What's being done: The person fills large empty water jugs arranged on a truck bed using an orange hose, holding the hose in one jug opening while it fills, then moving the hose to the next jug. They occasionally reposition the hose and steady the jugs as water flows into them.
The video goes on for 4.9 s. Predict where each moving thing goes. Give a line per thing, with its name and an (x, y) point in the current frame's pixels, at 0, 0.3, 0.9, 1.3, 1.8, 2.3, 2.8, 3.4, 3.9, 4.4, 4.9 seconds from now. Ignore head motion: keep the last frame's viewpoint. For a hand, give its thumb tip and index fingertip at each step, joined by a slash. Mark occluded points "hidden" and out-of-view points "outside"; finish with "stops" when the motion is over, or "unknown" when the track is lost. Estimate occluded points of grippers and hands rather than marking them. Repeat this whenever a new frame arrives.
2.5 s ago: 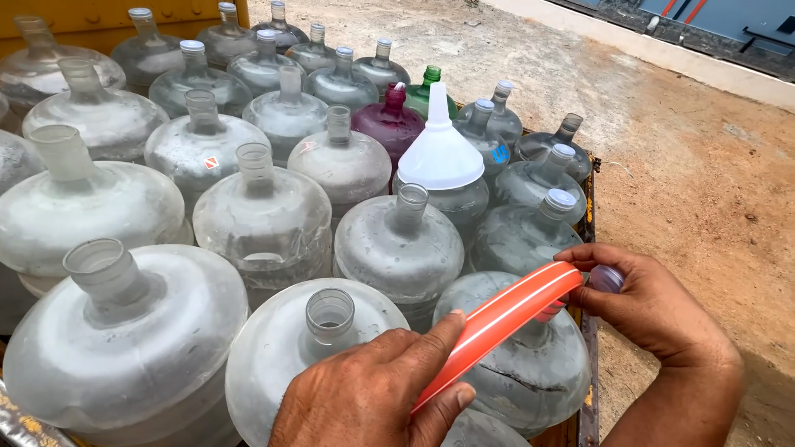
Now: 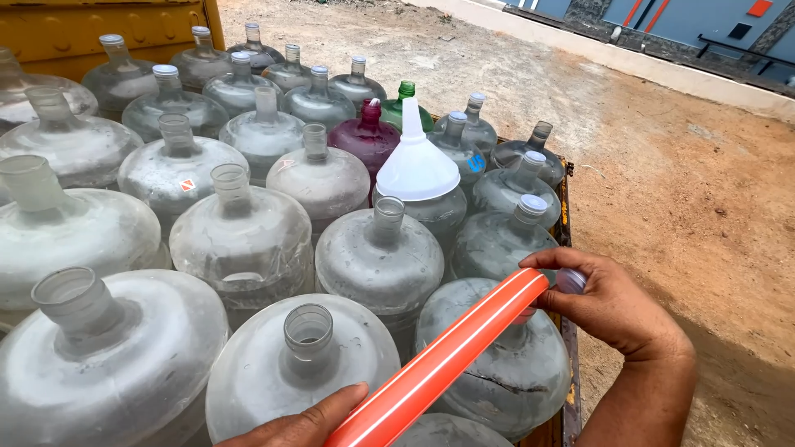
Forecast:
orange hose with white stripes: (447, 354) (446, 348) (439, 343) (420, 357) (406, 355) (395, 354) (393, 353) (410, 343) (408, 337) (402, 332) (467, 415)
white plastic jug cap: (570, 282) (554, 279) (538, 287) (539, 285) (543, 277) (550, 272) (549, 271) (546, 268) (549, 269) (552, 267) outside
left hand: (342, 445)/(355, 386) (413, 433)/(392, 350) (518, 325)/(512, 309) (509, 307)/(511, 300) (505, 294)/(512, 284) (500, 290)/(511, 273) (500, 287)/(508, 276) (501, 283)/(509, 273) (504, 284)/(510, 276) (500, 280)/(504, 267) outside/(490, 409)
right hand: (524, 295)/(522, 272) (513, 296)/(513, 274) (509, 305)/(507, 284) (513, 300)/(508, 276) (514, 292)/(510, 267) (519, 283)/(514, 258) (517, 282)/(514, 257) (513, 279)/(513, 256) (519, 282)/(516, 256) (516, 282)/(515, 258) outside/(548, 408)

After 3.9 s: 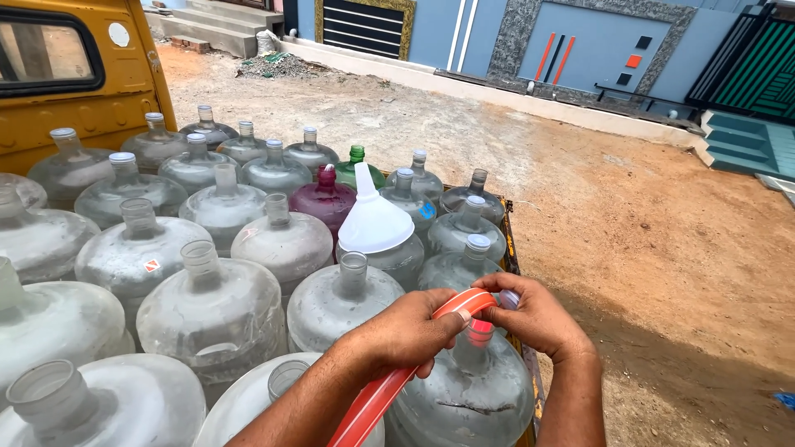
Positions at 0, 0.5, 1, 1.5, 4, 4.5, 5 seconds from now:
orange hose with white stripes: (388, 385) (380, 380) (440, 442) outside hidden hidden outside
white plastic jug cap: (508, 299) (507, 297) outside outside hidden (476, 339) (476, 339)
left hand: (465, 320)/(471, 311) (459, 317)/(463, 304) outside/(456, 430) outside (490, 344)/(489, 325) (462, 382)/(463, 332) outside
right hand: (482, 316)/(476, 292) (477, 316)/(474, 294) outside/(514, 425) outside unknown

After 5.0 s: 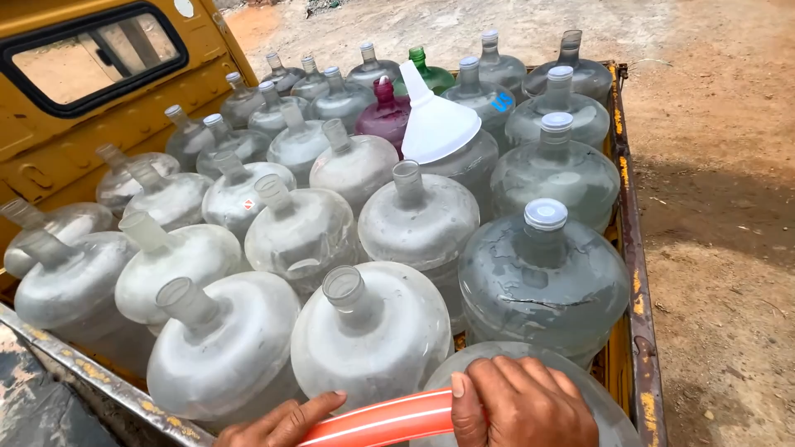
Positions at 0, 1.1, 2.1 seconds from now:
orange hose with white stripes: (385, 422) (436, 412) (348, 406)
left hand: (312, 435)/(324, 389) (345, 411)/(360, 374) (279, 446)/(301, 375)
right hand: (452, 375)/(475, 392) (561, 340)/(519, 381) outside

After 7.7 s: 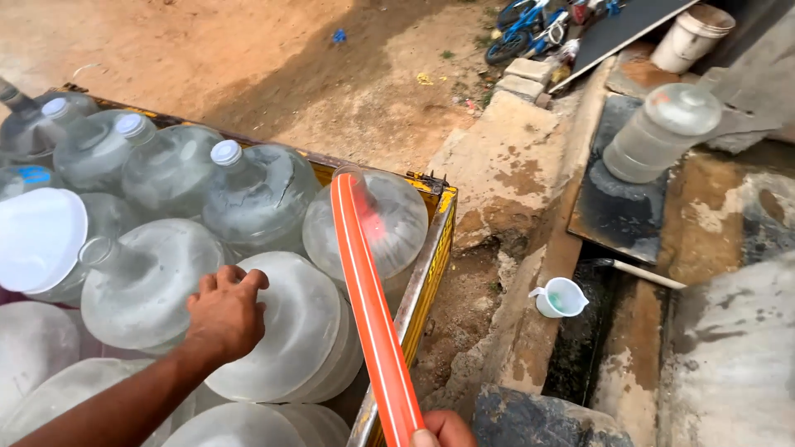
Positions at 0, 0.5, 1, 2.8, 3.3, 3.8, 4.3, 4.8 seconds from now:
orange hose with white stripes: (373, 317) (295, 268) (298, 290) (385, 256) (316, 225) (354, 244) (341, 227) (335, 229)
left hand: (264, 308)/(269, 283) (302, 268)/(313, 258) (292, 300)/(312, 273) (322, 275)/(305, 263) (332, 206)/(319, 186) (322, 206)/(311, 177) (338, 189)/(350, 192) (339, 190)/(345, 198)
right hand: (421, 425)/(422, 427) (409, 338)/(421, 338) (270, 216)/(281, 190) (428, 338)/(433, 314) unknown

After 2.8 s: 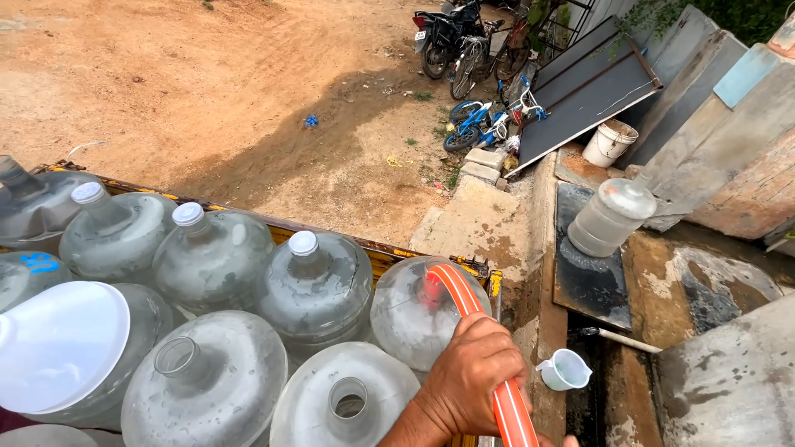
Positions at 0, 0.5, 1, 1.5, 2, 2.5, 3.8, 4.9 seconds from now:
orange hose with white stripes: (494, 354) (460, 331) (456, 342) (463, 328) (463, 331) (461, 335) (461, 353) (468, 352)
left hand: (521, 390)/(507, 379) (473, 311)/(462, 293) (448, 308)/(432, 280) (457, 291)/(458, 292) (460, 292)/(460, 298) (461, 294)/(459, 299) (435, 313)/(422, 278) (450, 327)/(462, 284)

